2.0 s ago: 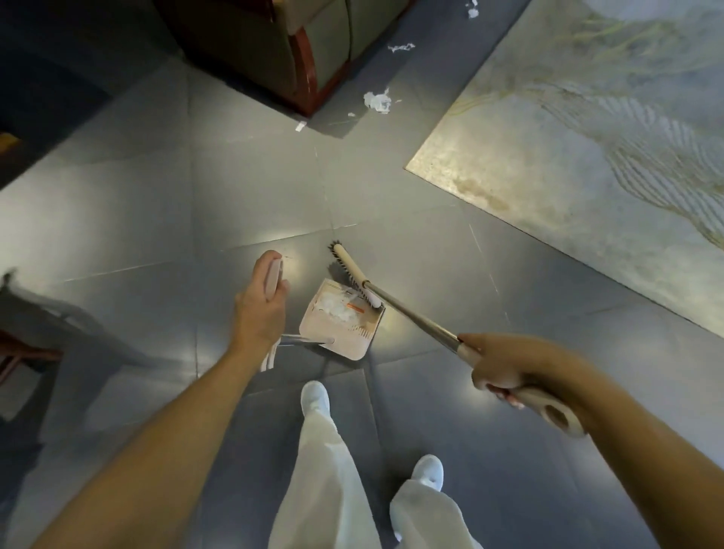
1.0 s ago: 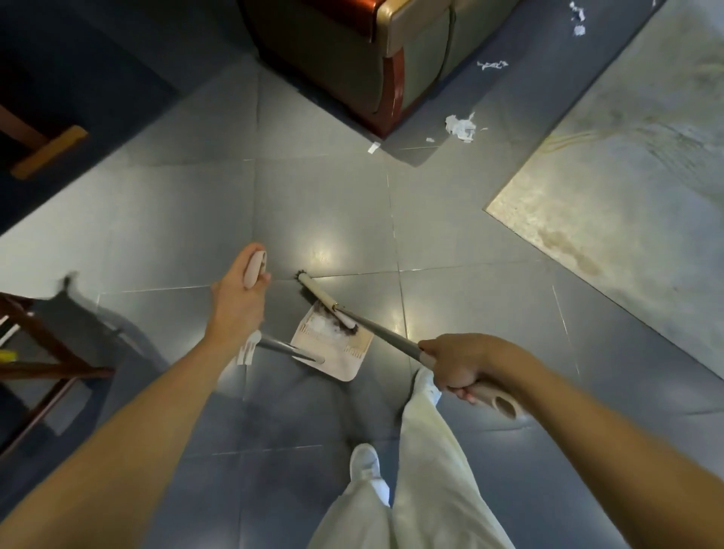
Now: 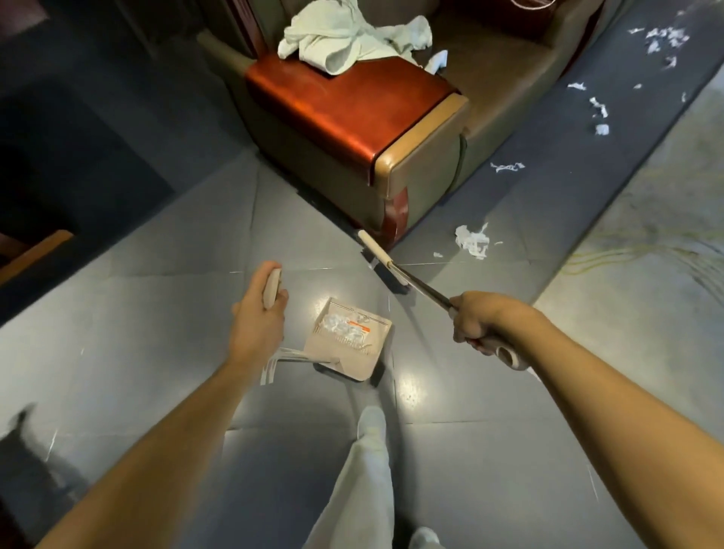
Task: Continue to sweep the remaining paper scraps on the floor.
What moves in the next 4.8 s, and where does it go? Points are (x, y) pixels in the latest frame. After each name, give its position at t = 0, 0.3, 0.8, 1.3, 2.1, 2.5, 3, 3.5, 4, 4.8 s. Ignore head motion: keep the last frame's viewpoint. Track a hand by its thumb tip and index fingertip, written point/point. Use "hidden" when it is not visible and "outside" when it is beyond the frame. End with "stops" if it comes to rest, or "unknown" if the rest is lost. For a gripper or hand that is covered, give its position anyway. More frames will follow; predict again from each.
long-handled broom: (424, 288) (402, 255) (465, 262) (597, 205) (556, 202) (594, 167) (676, 51) (641, 75) outside (696, 15)
long-handled beige dustpan: (346, 341) (345, 272) (386, 246) (488, 205) (504, 167) (516, 134) (594, 69) (609, 52) (633, 24) (651, 8)
pile of white paper scraps: (344, 328) (343, 261) (385, 232) (491, 197) (506, 156) (517, 124) (595, 57) (608, 43) (636, 16) (654, 2)
large crumpled white paper scrap: (472, 241) (472, 241) (472, 241) (472, 241) (501, 167) hidden hidden hidden hidden hidden
left hand: (284, 287)/(288, 269) (300, 214)/(304, 195) (350, 187)/(359, 166) (446, 152)/(464, 131) (480, 116)/(491, 101) (504, 88)/(511, 74) (565, 30)/(577, 16) (587, 5)/outside outside outside
right hand: (463, 338)/(456, 328) (437, 301)/(425, 279) (543, 302)/(503, 276) (674, 241)/(628, 228) (609, 247)/(597, 246) (656, 201)/(628, 203) (704, 80)/(700, 71) (678, 93)/(659, 99) outside outside/(707, 32)

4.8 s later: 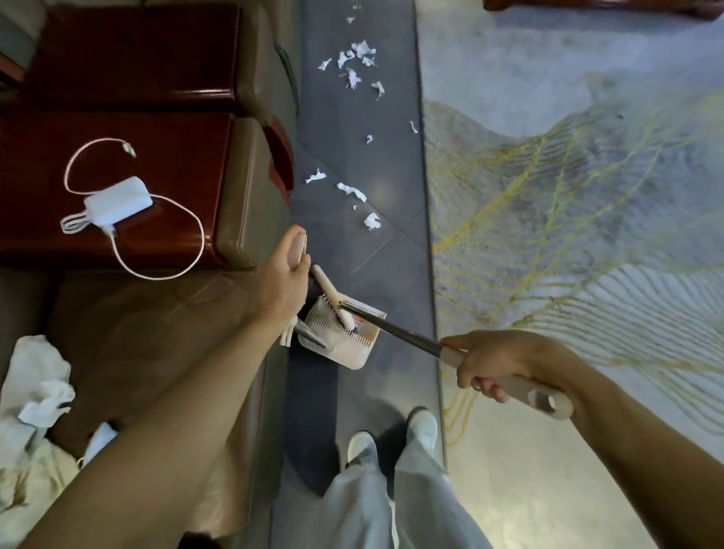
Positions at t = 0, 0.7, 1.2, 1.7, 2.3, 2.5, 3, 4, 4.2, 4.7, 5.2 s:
long-handled broom: (407, 336) (424, 115) (448, 115) (397, 34) (386, 40) outside outside outside outside outside outside
long-handled beige dustpan: (340, 333) (380, 161) (390, 133) (351, 97) (326, 53) (343, 26) outside outside outside outside outside
pile of white paper scraps: (337, 317) (379, 151) (385, 121) (346, 86) (320, 43) (343, 19) outside outside outside outside outside
cluster of torn white paper scraps: (355, 61) (355, 61) (355, 61) (355, 61) (355, 61) (355, 61) (355, 61) (355, 61) (355, 61) (355, 61) outside
left hand: (305, 253)/(302, 229) (337, 115)/(334, 90) (337, 85)/(333, 66) (300, 57)/(290, 45) (290, 15)/(283, 5) outside outside outside outside outside outside
right hand: (460, 381)/(438, 354) (459, 139)/(451, 139) (505, 117)/(471, 117) (431, 47)/(421, 40) (432, 29)/(417, 45) outside outside outside outside outside outside

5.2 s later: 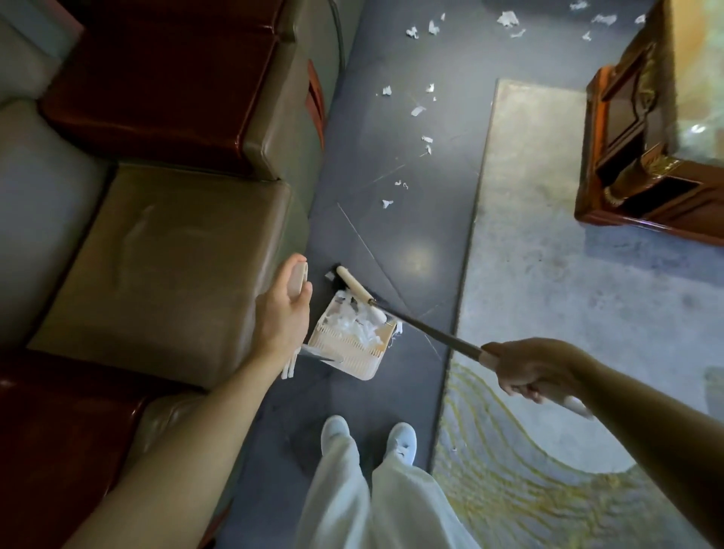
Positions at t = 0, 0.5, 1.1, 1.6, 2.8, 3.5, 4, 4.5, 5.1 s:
long-handled broom: (432, 332) (459, 350) (388, 375) (349, 293) outside hidden hidden hidden hidden
long-handled beige dustpan: (352, 337) (334, 356) (296, 380) (271, 358) (527, 502) hidden hidden hidden hidden
pile of white paper scraps: (358, 323) (343, 336) (295, 361) (275, 333) (525, 482) hidden hidden hidden hidden
left hand: (305, 283)/(305, 258) (291, 294)/(293, 270) (268, 319)/(270, 291) (231, 301)/(232, 274) (536, 450)/(508, 409) unknown
right hand: (521, 382)/(498, 369) (547, 424)/(517, 395) (458, 447)/(442, 431) (399, 344)/(397, 353) outside unknown

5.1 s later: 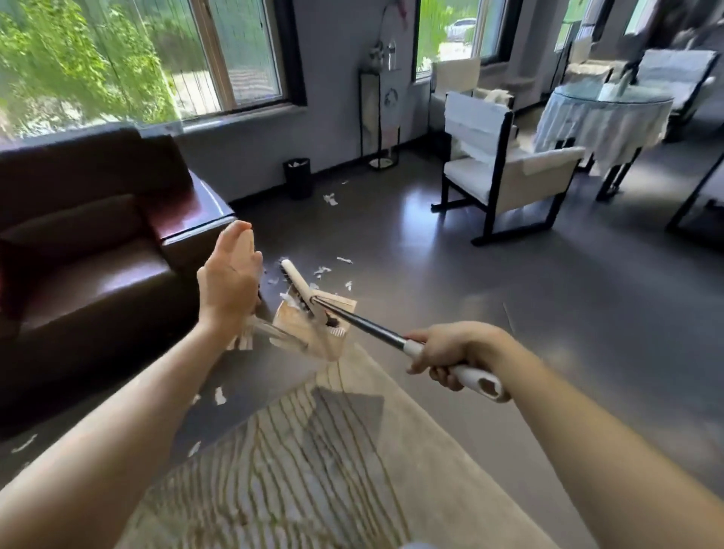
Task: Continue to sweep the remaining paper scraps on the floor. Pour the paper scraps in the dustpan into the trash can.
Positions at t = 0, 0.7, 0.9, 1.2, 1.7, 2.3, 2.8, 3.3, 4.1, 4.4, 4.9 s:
long-handled broom: (371, 328) (336, 164) (331, 150) (328, 127) (313, 108) (302, 109) (317, 108) (325, 106) stops
long-handled beige dustpan: (313, 325) (309, 148) (307, 133) (308, 112) (297, 93) (284, 94) (289, 84) (300, 98) stops
pile of white paper scraps: (303, 307) (301, 206) (299, 189) (296, 171) (278, 150) (282, 146) (284, 144) (300, 159) stops
left hand: (256, 251)/(252, 222) (286, 115)/(284, 103) (285, 106)/(283, 95) (286, 87)/(285, 78) (278, 71)/(276, 67) (284, 86)/(286, 80) (301, 87)/(300, 81) (315, 109)/(311, 109) (306, 120)/(307, 116) (307, 122)/(309, 119) (305, 113)/(306, 111)
right hand: (408, 365)/(396, 353) (353, 178)/(351, 171) (348, 163)/(346, 158) (342, 138)/(340, 134) (327, 117)/(323, 114) (308, 113)/(310, 115) (321, 113)/(323, 114) (327, 113)/(330, 113) stops

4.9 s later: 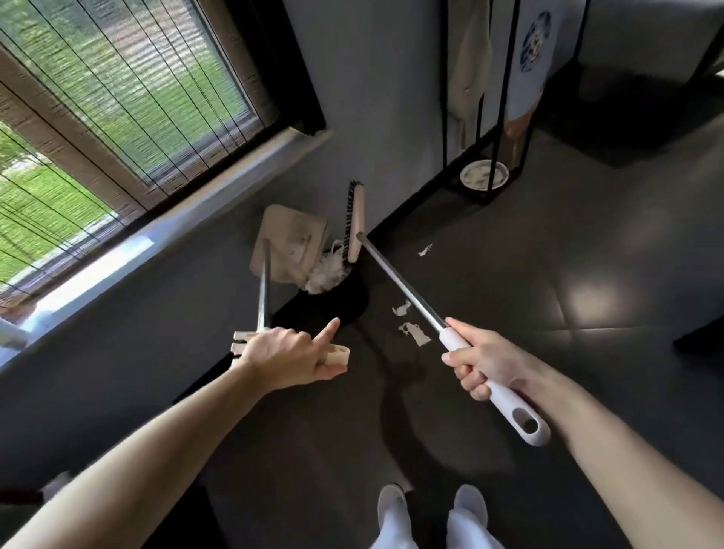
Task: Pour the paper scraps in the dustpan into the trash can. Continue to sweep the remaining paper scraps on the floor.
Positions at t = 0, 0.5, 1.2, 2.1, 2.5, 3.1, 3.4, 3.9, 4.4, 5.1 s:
long-handled broom: (413, 297) (428, 319) (484, 434) hidden hidden hidden hidden hidden hidden hidden
long-handled beige dustpan: (288, 246) (299, 254) (383, 465) outside hidden hidden hidden hidden hidden hidden
left hand: (342, 367)/(340, 309) (353, 328)/(346, 277) (368, 306)/(383, 252) unknown
right hand: (444, 358)/(442, 315) (455, 381)/(456, 338) (482, 543)/(519, 481) unknown

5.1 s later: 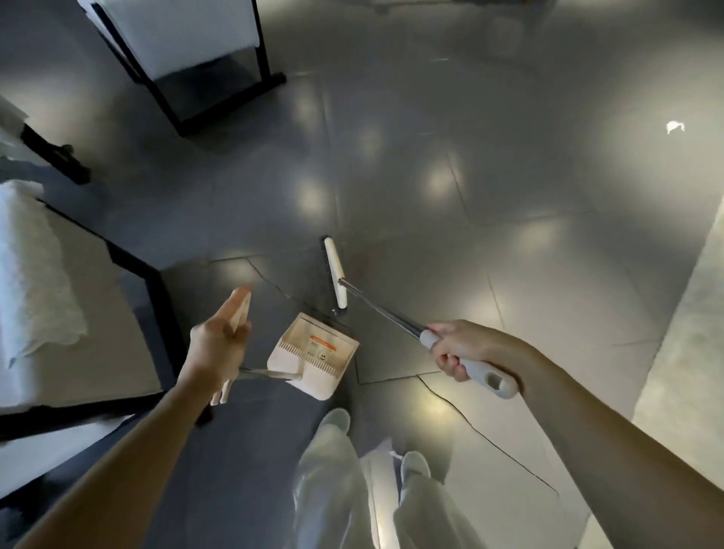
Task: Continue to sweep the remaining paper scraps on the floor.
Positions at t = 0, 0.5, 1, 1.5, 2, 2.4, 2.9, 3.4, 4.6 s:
long-handled broom: (393, 318) (429, 366) (442, 518) (428, 403) (617, 233) (722, 165) outside outside outside
long-handled beige dustpan: (313, 357) (338, 367) (360, 432) (380, 371) (549, 225) (695, 109) outside outside outside
small white paper scrap: (675, 127) (675, 127) (675, 127) (675, 127) (675, 127) (675, 127) (675, 127) (675, 127) outside
left hand: (242, 320)/(246, 280) (313, 319)/(338, 296) (366, 355)/(395, 332) (372, 288)/(399, 264) (537, 159)/(571, 128) (686, 47)/(714, 15) outside outside outside
right hand: (432, 356)/(416, 329) (439, 427)/(434, 409) outside (431, 471)/(438, 439) (593, 279)/(600, 265) (721, 205)/(711, 197) outside outside outside

